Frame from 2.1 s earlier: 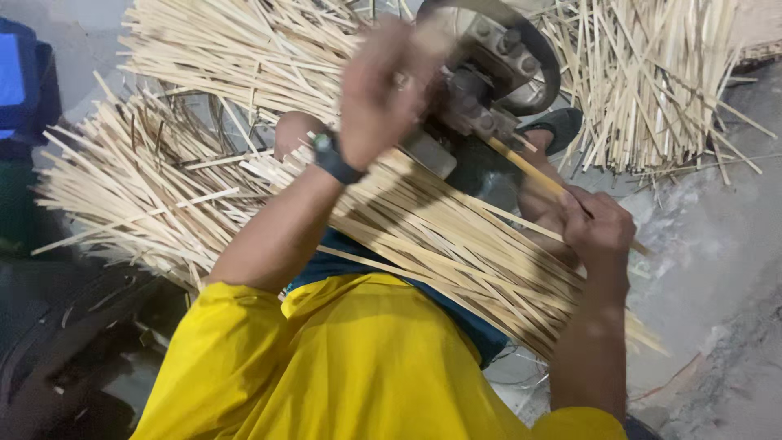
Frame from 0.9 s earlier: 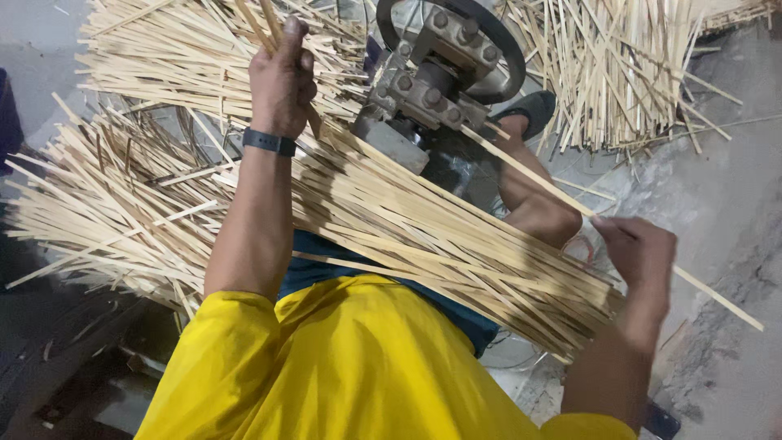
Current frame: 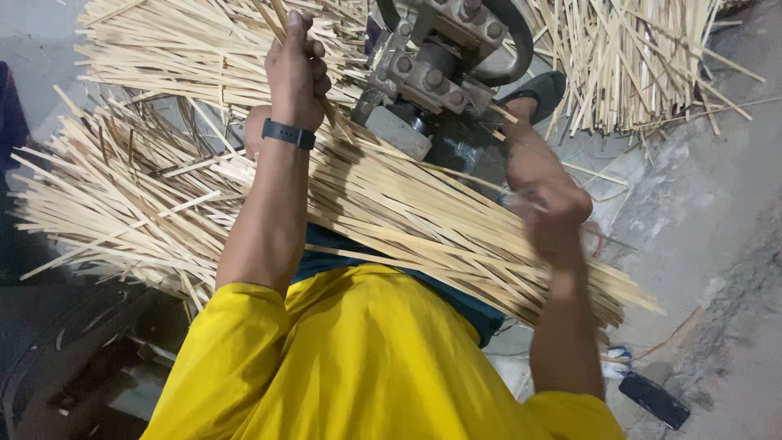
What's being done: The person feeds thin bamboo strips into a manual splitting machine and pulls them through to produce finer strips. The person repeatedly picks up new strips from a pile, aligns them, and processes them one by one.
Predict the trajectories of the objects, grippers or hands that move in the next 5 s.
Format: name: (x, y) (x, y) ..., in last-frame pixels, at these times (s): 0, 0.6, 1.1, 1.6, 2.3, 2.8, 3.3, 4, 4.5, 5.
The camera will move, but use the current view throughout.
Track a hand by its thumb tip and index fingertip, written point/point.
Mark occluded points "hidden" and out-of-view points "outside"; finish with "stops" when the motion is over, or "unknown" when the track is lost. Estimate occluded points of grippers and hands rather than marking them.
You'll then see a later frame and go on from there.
large bundle of bamboo strips: (440, 220) (440, 220) (440, 220) (440, 220) (440, 220) (440, 220) (433, 239) (447, 234) stops
small bunch of bamboo strips: (296, 49) (291, 43) (470, 108) (379, 110) hidden hidden hidden hidden hidden hidden
bamboo strip: (519, 198) (712, 202) (577, 87) hidden hidden hidden hidden hidden hidden hidden
bamboo strip: hidden hidden hidden hidden (572, 217) (568, 187) (482, 128) hidden hidden hidden
bamboo strip: hidden hidden hidden hidden hidden hidden hidden (585, 207) (580, 180) hidden
left hand: (292, 15)/(311, 19) (287, 4)/(317, 6) (488, 123)/(516, 107) (380, 139)/(394, 137) (210, 231)/(145, 255) (328, 146)/(276, 66) (349, 187)/(349, 158) (341, 164)/(321, 143) (327, 67)/(330, 71) (332, 113)/(332, 104)
right hand: (530, 200)/(525, 193) (703, 206)/(702, 199) (658, 50)/(687, 16) (560, 76)/(548, 63) (564, 215)/(564, 209) (556, 177)/(556, 160) (463, 268)/(461, 218) (593, 207)/(594, 212) (476, 172)/(481, 159) (494, 210)/(495, 207)

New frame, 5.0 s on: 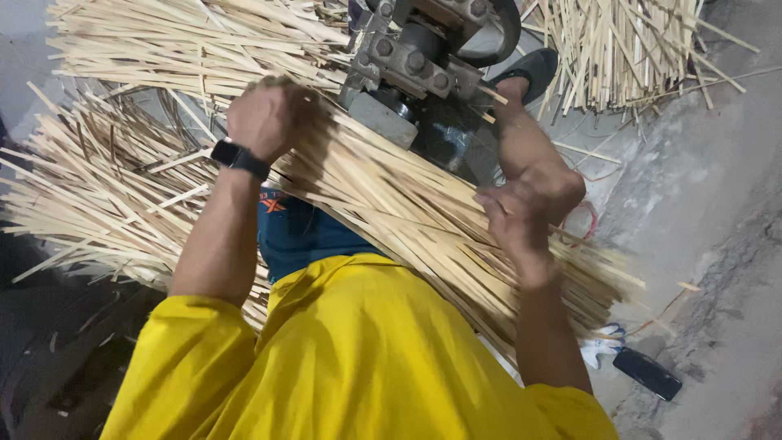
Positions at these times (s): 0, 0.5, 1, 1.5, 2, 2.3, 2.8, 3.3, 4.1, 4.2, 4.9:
bamboo strip: hidden (483, 194) (477, 189) (612, 194) (535, 135) (337, 28) hidden hidden hidden hidden hidden
bamboo strip: hidden hidden hidden hidden hidden (506, 188) (636, 142) hidden hidden hidden hidden
bamboo strip: hidden hidden hidden hidden hidden hidden hidden (501, 190) (580, 143) (580, 143) hidden
left hand: (312, 99)/(311, 90) (301, 133)/(295, 110) (328, 135)/(338, 121) (303, 93)/(304, 84) (305, 23)/(312, 39) (306, 13)/(316, 20) outside (283, 33)/(262, 18) (305, 29)/(293, 17) (294, 25)/(268, 9) (294, 26)/(270, 6)
right hand: (483, 195)/(484, 192) (485, 195)/(487, 197) (487, 189)/(488, 189) (605, 183)/(606, 187) (467, 167)/(467, 161) (494, 182)/(493, 183) (673, 173)/(671, 171) (476, 192)/(479, 186) (465, 160)/(471, 147) (456, 191)/(466, 180) (575, 163)/(580, 157)

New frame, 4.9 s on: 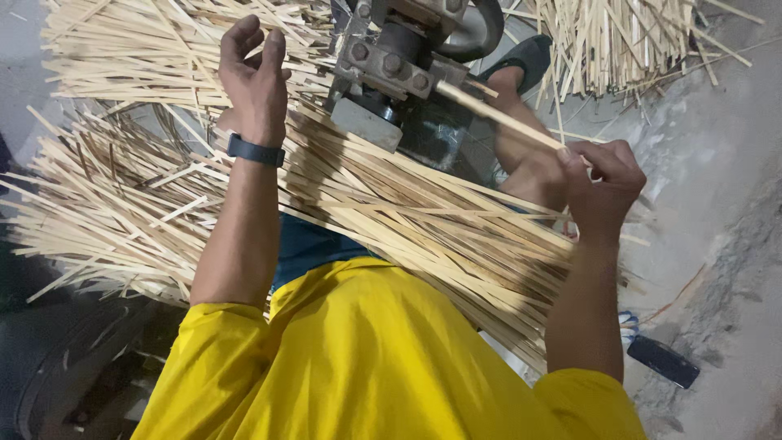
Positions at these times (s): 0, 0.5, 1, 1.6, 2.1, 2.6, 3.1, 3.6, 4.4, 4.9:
bamboo strip: (550, 143) (480, 116) (324, 38) (239, 68) (251, 82) (272, 87) hidden hidden hidden hidden
small bunch of split bamboo strips: hidden hidden hidden hidden hidden hidden (284, 61) (267, 66) (281, 69) (277, 65)
bamboo strip: hidden hidden hidden hidden (512, 197) (607, 184) (502, 127) hidden hidden hidden
bamboo strip: hidden hidden hidden hidden hidden hidden hidden (599, 215) (497, 113) hidden
left hand: (276, 36)/(252, 19) (298, 22)/(319, 27) (308, 30)/(323, 25) outside (209, 9)/(222, 22) (232, 9)/(247, 12) (291, 15)/(298, 20) (268, 17)/(270, 30) (283, 13)/(292, 25) (276, 15)/(287, 25)
right hand: (564, 151)/(569, 145) (512, 127)/(516, 119) (543, 145)/(548, 141) (457, 223)/(463, 202) (504, 193)/(503, 191) (638, 190)/(630, 195) (467, 178)/(476, 165) (565, 199)/(563, 195) (441, 216)/(444, 206) (569, 155)/(567, 147)

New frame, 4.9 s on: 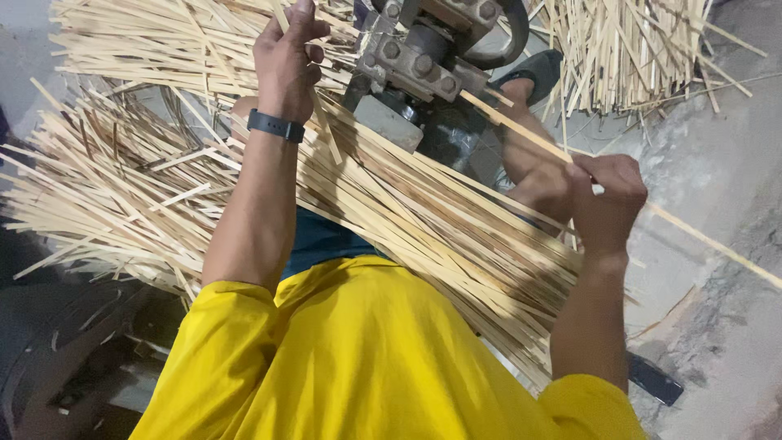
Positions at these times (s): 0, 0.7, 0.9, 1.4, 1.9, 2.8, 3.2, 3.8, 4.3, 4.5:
small bunch of split bamboo strips: (297, 55) (299, 61) (310, 58) (285, 65) (270, 54) (279, 60) (286, 63) (287, 63) (293, 69) (296, 68)
bamboo strip: (617, 187) (466, 106) (475, 104) hidden hidden hidden hidden hidden hidden hidden
bamboo strip: hidden hidden hidden hidden (610, 192) (482, 105) hidden hidden hidden hidden
brownish bamboo strip: hidden hidden hidden hidden hidden hidden (512, 217) (590, 183) (582, 166) (582, 166)
left hand: (302, 5)/(311, 16) (293, 4)/(311, 14) outside/(302, 13) outside/(255, 4) outside (269, 10)/(294, 21) (289, 11)/(302, 24) (287, 11)/(306, 20) (298, 17)/(307, 33) (301, 17)/(307, 35)
right hand: (579, 171)/(578, 164) (423, 198)/(431, 184) (433, 205)/(432, 201) (458, 210)/(458, 201) (586, 174)/(593, 187) (444, 195)/(443, 191) (479, 203)/(484, 200) (597, 179)/(600, 181) (446, 199)/(457, 187) (451, 195)/(457, 192)

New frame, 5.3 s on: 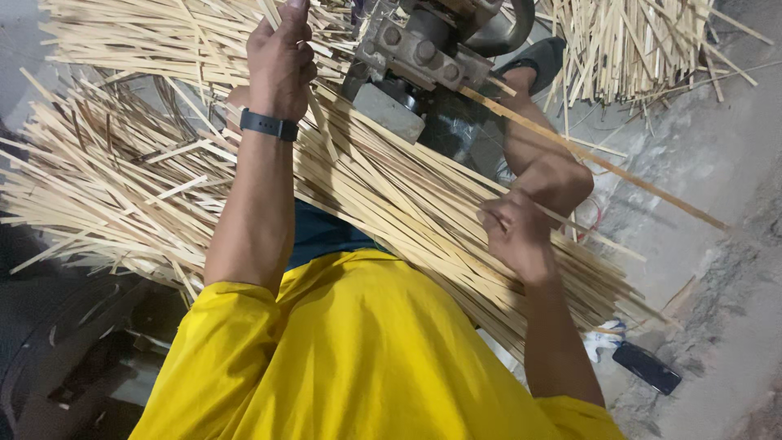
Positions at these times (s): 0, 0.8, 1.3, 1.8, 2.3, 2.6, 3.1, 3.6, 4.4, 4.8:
brownish bamboo strip: (591, 158) (591, 158) (588, 170) (607, 142) (582, 151) (526, 113) hidden hidden hidden hidden
brownish bamboo strip: (513, 218) (608, 247) (636, 104) (658, 88) (677, 74) (620, 69) (620, 183) (498, 99) hidden hidden
bamboo strip: hidden hidden hidden hidden hidden hidden hidden (511, 193) (594, 159) (594, 159)
right hand: (480, 214)/(482, 208) (577, 217)/(576, 209) (601, 172)/(625, 171) (608, 160)/(636, 141) (614, 151)/(638, 146) (634, 164)/(630, 175) (577, 163)/(582, 157) (471, 171)/(469, 166) (486, 156)/(497, 145) (467, 190)/(475, 188)

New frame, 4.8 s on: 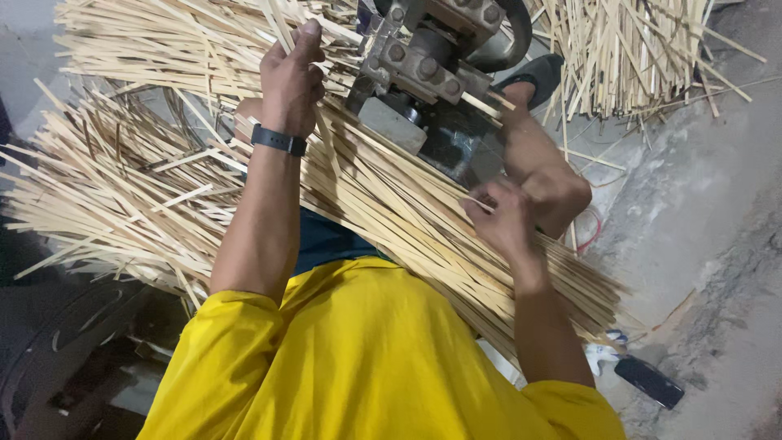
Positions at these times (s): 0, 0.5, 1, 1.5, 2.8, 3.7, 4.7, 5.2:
small bunch of split bamboo strips: (299, 73) (295, 72) (293, 74) (297, 76) (316, 64) (275, 52) (282, 59) (289, 65)
bamboo strip: (495, 211) (611, 194) (476, 120) hidden hidden hidden hidden hidden
bamboo strip: hidden hidden hidden (507, 207) (346, 41) hidden hidden hidden
bamboo strip: hidden hidden hidden hidden (509, 205) (613, 199) hidden hidden
bamboo strip: hidden hidden hidden hidden hidden hidden (588, 207) (565, 216)
left hand: (311, 29)/(313, 40) (305, 29)/(308, 41) (305, 29)/(309, 40) (310, 33)/(311, 42) (322, 16)/(331, 27) (260, 3)/(277, 4) (272, 12)/(294, 18) (303, 14)/(311, 27)
right hand: (466, 201)/(474, 199) (608, 194)/(616, 195) (468, 166)/(472, 157) (474, 198)/(486, 190) (479, 196)/(478, 190) (593, 182)/(594, 183) (583, 205)/(588, 202) (578, 221)/(581, 218)

